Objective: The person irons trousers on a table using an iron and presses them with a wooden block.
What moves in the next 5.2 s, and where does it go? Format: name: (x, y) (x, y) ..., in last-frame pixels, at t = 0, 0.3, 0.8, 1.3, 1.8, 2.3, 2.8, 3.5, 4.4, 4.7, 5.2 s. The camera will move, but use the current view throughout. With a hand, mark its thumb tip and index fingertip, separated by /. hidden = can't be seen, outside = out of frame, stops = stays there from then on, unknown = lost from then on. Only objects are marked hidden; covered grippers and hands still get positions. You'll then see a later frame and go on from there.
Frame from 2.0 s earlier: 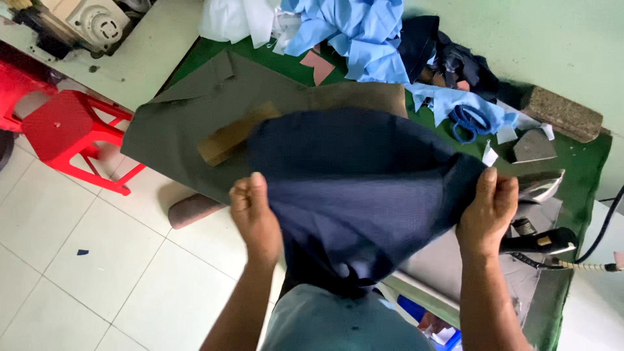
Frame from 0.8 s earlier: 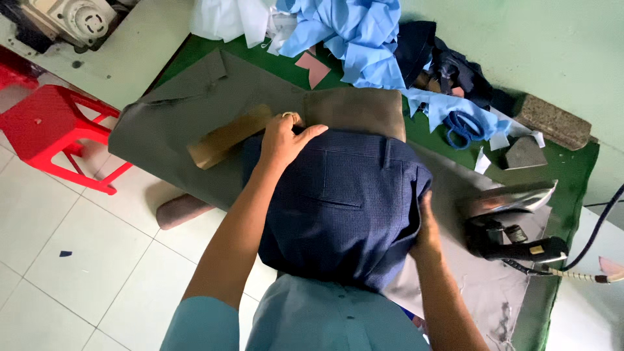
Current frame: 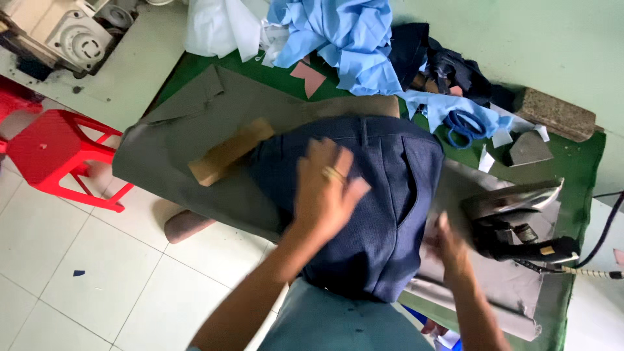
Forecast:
black and steel steam iron: (515, 220) (515, 220) (515, 220) (515, 220) (515, 220) (515, 220) (515, 220) (435, 224) (408, 190) (374, 127) (368, 109)
left hand: (360, 180)/(345, 160) (375, 241)/(382, 204) (370, 191)/(372, 156) (349, 155)/(322, 116) (320, 93)/(297, 89) (374, 172)/(357, 134) (360, 183)/(348, 155) (313, 172)/(300, 147) (324, 162)/(304, 138) (338, 169)/(310, 143) (401, 258)/(398, 224)
right hand: (440, 216)/(429, 220) (433, 248)/(429, 257) (371, 195)/(390, 159) (406, 147)/(409, 129) (405, 103)/(423, 90) (381, 138)/(392, 109) (484, 231)/(540, 219) (418, 187)/(442, 188) (384, 133)/(412, 168) (348, 64)/(379, 84) (354, 55)/(338, 46)

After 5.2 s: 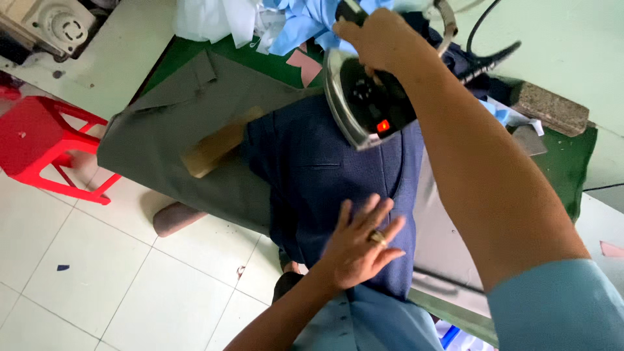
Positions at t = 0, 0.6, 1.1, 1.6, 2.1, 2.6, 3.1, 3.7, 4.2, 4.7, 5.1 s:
black and steel steam iron: (369, 98) (421, 186) (424, 186) (354, 125) (337, 88) (394, 172) (446, 262) (412, 164) (410, 106) (446, 267) (430, 264)
wooden block: (221, 143) (221, 143) (221, 143) (230, 135) (186, 227) (295, 189) (341, 121) (334, 217) (330, 227) (365, 133) (382, 113)
left hand: (400, 249)/(398, 214) (342, 131)/(320, 102) (319, 122)/(308, 100) (230, 155)/(222, 129) (176, 223)/(192, 219) (293, 168)/(285, 134) (359, 110)/(347, 77) (354, 208)/(344, 173) (352, 220)/(344, 186) (386, 121)/(376, 82) (402, 100)/(397, 69)
right hand: (355, 41)/(338, 32) (403, 125)/(426, 149) (404, 130)/(426, 155) (325, 73)/(356, 92) (287, 42)/(332, 56) (350, 125)/(377, 146) (407, 236)/(435, 238) (393, 101)/(417, 120) (388, 34)/(417, 77) (417, 247)/(441, 250) (415, 263)/(431, 251)

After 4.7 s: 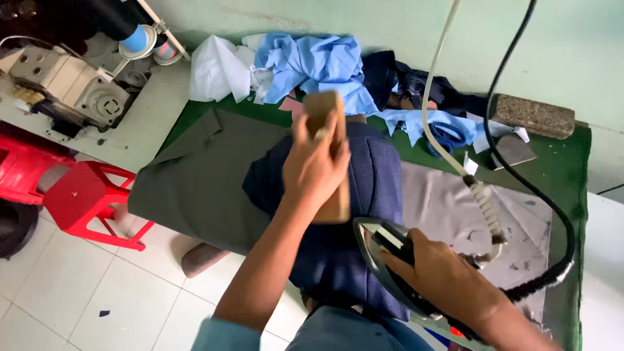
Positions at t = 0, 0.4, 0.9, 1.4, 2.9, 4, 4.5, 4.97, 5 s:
navy blue trousers: (346, 224) (346, 224) (346, 224) (346, 224) (325, 275) (330, 200) (329, 214) stops
black and steel steam iron: (409, 271) (402, 272) (490, 246) (492, 198) (492, 198) (492, 198) (488, 196) (423, 204) (404, 202)
wooden block: (327, 158) (349, 140) (368, 237) (265, 195) (218, 178) stops
left hand: (344, 146)/(332, 116) (365, 127)/(356, 102) (387, 231)/(380, 199) (264, 187)/(253, 165) (264, 244)/(258, 243) (325, 177)/(313, 145) (332, 223)/(317, 195) (344, 269)/(336, 250) (344, 272)/(337, 252)
right hand: (380, 254)/(408, 257) (388, 271)/(404, 260) (479, 232)/(497, 229) (478, 245)/(487, 249) (423, 282)/(424, 286) (359, 166)/(372, 136) (483, 228)/(504, 231) (412, 167)/(440, 180) (388, 168)/(419, 178)

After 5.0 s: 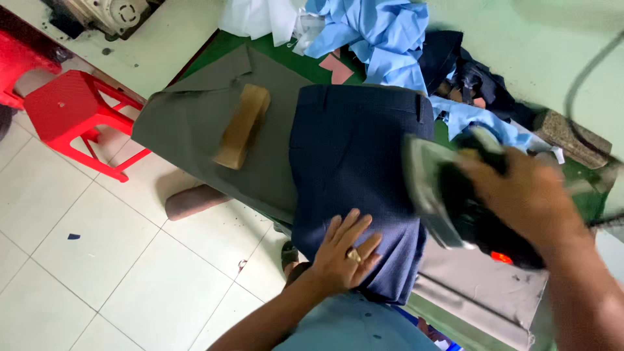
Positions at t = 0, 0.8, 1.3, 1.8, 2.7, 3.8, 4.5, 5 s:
navy blue trousers: (359, 190) (359, 190) (359, 190) (359, 190) (359, 190) (359, 190) (358, 191) (376, 195)
black and steel steam iron: (466, 200) (363, 188) (370, 168) (355, 145) (476, 269) (412, 103) (530, 220) (535, 221)
left hand: (377, 255)/(378, 235) (296, 235)/(282, 217) (324, 175)/(314, 147) (267, 159)/(285, 145) (384, 164)/(365, 127) (369, 199)/(356, 162) (385, 112)/(383, 99) (415, 119)/(414, 111)
right hand: (461, 161)/(485, 179) (327, 187)/(353, 188) (343, 126)/(379, 135) (313, 97)/(352, 105) (486, 244)/(474, 234) (386, 47)/(413, 74) (530, 226)/(544, 228) (444, 270)/(441, 262)

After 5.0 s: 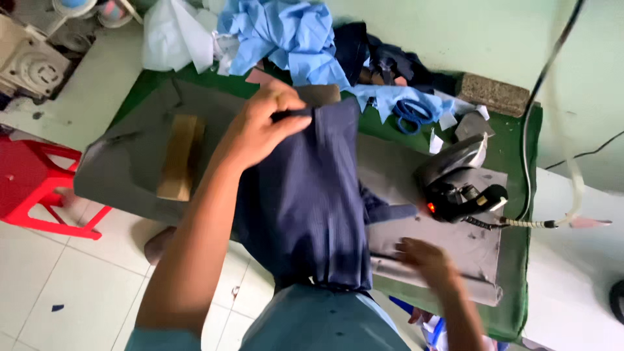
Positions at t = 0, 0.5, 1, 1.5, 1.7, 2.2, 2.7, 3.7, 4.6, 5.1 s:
navy blue trousers: (307, 195) (294, 241) (315, 201) (301, 179) (308, 185) (314, 186) (307, 189) (309, 182) (306, 192) (310, 195)
black and steel steam iron: (458, 183) (458, 183) (458, 183) (458, 183) (458, 183) (458, 183) (458, 183) (458, 183) (452, 181) (315, 177)
left hand: (303, 118)/(301, 111) (213, 205)/(216, 199) (246, 155)/(230, 162) (303, 175)/(295, 146) (303, 174)/(299, 155) (295, 169)/(295, 166) (302, 177)/(303, 167) (286, 131)/(289, 123) (328, 210)/(315, 179) (286, 241)/(265, 234)
right hand: (405, 248)/(403, 240) (451, 248)/(434, 228) (373, 145)/(379, 136) (391, 150)/(396, 153) (381, 201)/(369, 207) (384, 125)/(390, 109) (319, 97)/(318, 88) (289, 231)/(299, 188) (458, 194)/(470, 192) (327, 147)/(360, 153)

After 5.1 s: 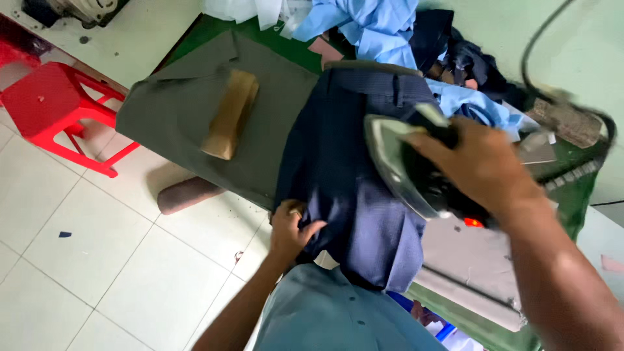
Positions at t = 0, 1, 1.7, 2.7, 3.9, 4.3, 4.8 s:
black and steel steam iron: (424, 168) (359, 160) (359, 144) (362, 109) (426, 220) (509, 263) (520, 196)
wooden block: (230, 115) (230, 115) (230, 115) (230, 115) (372, 77) (380, 121) (356, 193)
left hand: (323, 221)/(301, 210) (279, 178)/(284, 159) (339, 222)/(343, 204) (330, 148)/(320, 116) (385, 75)/(373, 25) (400, 130)/(400, 84) (371, 200)/(375, 159)
right hand: (414, 137)/(441, 150) (335, 159)/(372, 152) (336, 126)/(373, 119) (382, 61)/(408, 96) (381, 206)/(406, 212) (475, 232)/(487, 236) (504, 214)/(513, 219)

